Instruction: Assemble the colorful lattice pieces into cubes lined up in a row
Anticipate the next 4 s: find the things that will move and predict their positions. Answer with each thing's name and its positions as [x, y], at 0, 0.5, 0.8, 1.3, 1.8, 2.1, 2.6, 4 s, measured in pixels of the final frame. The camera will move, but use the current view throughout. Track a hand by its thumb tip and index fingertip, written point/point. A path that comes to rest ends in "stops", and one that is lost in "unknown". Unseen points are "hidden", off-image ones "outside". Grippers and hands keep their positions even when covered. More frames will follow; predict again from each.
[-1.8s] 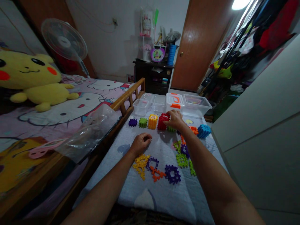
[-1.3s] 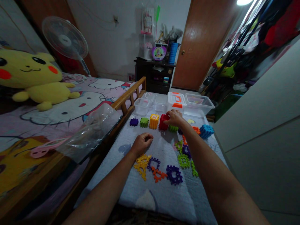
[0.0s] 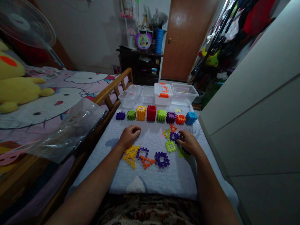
purple triangle lattice piece: [174, 136] [172, 135] [166, 135] [161, 139] stops
purple square lattice piece: hidden hidden hidden [169, 136] [169, 136] [170, 136] [159, 136] [156, 136]
left hand: [140, 131]/[141, 131] [140, 131]/[141, 131] [140, 131]/[140, 131] [140, 131]/[141, 131] [140, 131]/[141, 131] [140, 131]/[140, 131] [140, 131]/[140, 131] [142, 158]/[147, 149]
right hand: [178, 140]/[177, 134] [177, 136]/[174, 131] [167, 136]/[164, 133] [174, 143]/[172, 141] [173, 145]/[169, 139] [176, 141]/[170, 138] [164, 140]/[160, 137] [166, 139]/[164, 137]

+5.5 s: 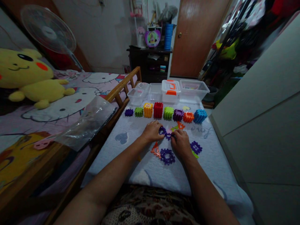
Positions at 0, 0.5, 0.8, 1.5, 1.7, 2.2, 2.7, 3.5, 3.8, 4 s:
purple square lattice frame: [162, 131] [162, 131] [160, 130] [129, 110] stops
purple square lattice piece: [163, 132] [163, 133] [160, 131] [130, 111] [130, 111] [131, 112] [131, 112] [132, 111] hidden hidden
left hand: [164, 135]/[163, 129] [163, 136]/[162, 130] [159, 135]/[160, 128] [126, 114]/[130, 109] [126, 114]/[131, 110] [127, 115]/[133, 110] [128, 117]/[132, 112] [128, 117]/[135, 111] [127, 116]/[131, 101] [138, 121]/[142, 109]
right hand: [173, 137]/[170, 135] [173, 137]/[171, 135] [173, 136]/[171, 135] [173, 137]/[171, 135] [173, 137]/[171, 135] [173, 137]/[171, 135] [173, 137]/[171, 135] [173, 137]/[171, 135] [177, 135]/[174, 132] [187, 133]/[183, 131]

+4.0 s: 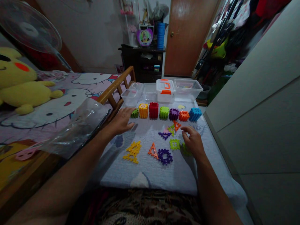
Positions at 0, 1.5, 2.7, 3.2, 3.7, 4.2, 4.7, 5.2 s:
purple square lattice frame: [165, 156] [165, 156] hidden [154, 137] [155, 137] [154, 137] [124, 111] [125, 110]
purple square lattice frame: hidden [164, 155] [159, 144] [154, 136] [154, 137] [154, 137] [124, 109] [124, 109]
left hand: [133, 122]/[137, 110] [164, 165]/[164, 152] [160, 151]/[162, 140] [154, 143]/[157, 134] [152, 143]/[154, 136] [154, 143]/[153, 136] [123, 117]/[125, 110] [121, 116]/[125, 110]
right hand: [183, 132]/[179, 130] [175, 137]/[173, 138] stops

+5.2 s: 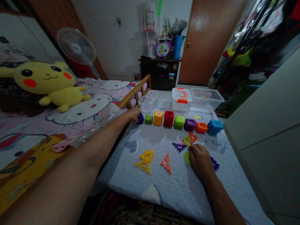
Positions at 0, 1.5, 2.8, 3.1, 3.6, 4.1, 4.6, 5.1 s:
purple window lattice square: [214, 164] hidden [206, 157] [182, 161] [160, 146] [135, 120] [140, 114] [140, 115]
orange triangle lattice piece: [193, 138] [193, 138] [193, 138] [193, 138] [192, 138] [190, 145] stops
left hand: [136, 121]/[141, 116] [145, 126]/[148, 115] [161, 157]/[163, 149] [175, 167]/[184, 153] [161, 153]/[165, 142] [137, 126]/[138, 117] [137, 121]/[141, 114] [137, 121]/[142, 115]
right hand: [191, 151]/[188, 150] [204, 148]/[200, 145] [205, 155]/[205, 150] [182, 155]/[182, 146] [190, 142]/[187, 140] [193, 144]/[193, 147] stops

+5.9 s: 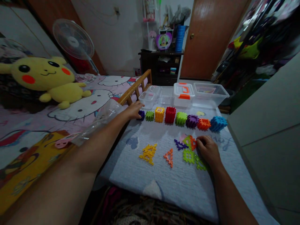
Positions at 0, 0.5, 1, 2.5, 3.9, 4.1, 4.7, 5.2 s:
yellow square lattice piece: [150, 151] [151, 152] [165, 142] [166, 145] [166, 145] [166, 145] [167, 143] [166, 142]
yellow triangle lattice piece: [147, 157] [149, 161] hidden [159, 143] [154, 147] stops
left hand: [140, 117]/[144, 107] [144, 164]/[155, 150] [160, 148]/[165, 144] [157, 139]/[156, 134] [148, 145]/[152, 143] [147, 148]/[153, 143] [166, 144]/[170, 142] [166, 148]/[167, 140]

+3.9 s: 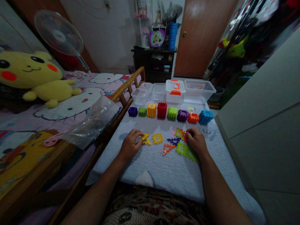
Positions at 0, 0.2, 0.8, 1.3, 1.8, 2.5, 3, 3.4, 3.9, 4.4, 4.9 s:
yellow square lattice piece: [157, 138] [157, 138] [159, 136] [158, 136] [155, 126] [152, 128] [153, 126] [158, 134] [158, 133] [152, 104] [152, 105]
left hand: [140, 139]/[144, 137] [139, 142]/[145, 137] [158, 138]/[161, 135] [158, 142]/[159, 134] [155, 131]/[158, 122] [148, 115]/[150, 114] [152, 128]/[153, 128] [159, 137]/[161, 128] [157, 137]/[159, 131] [150, 108]/[153, 102] [150, 108]/[154, 102]

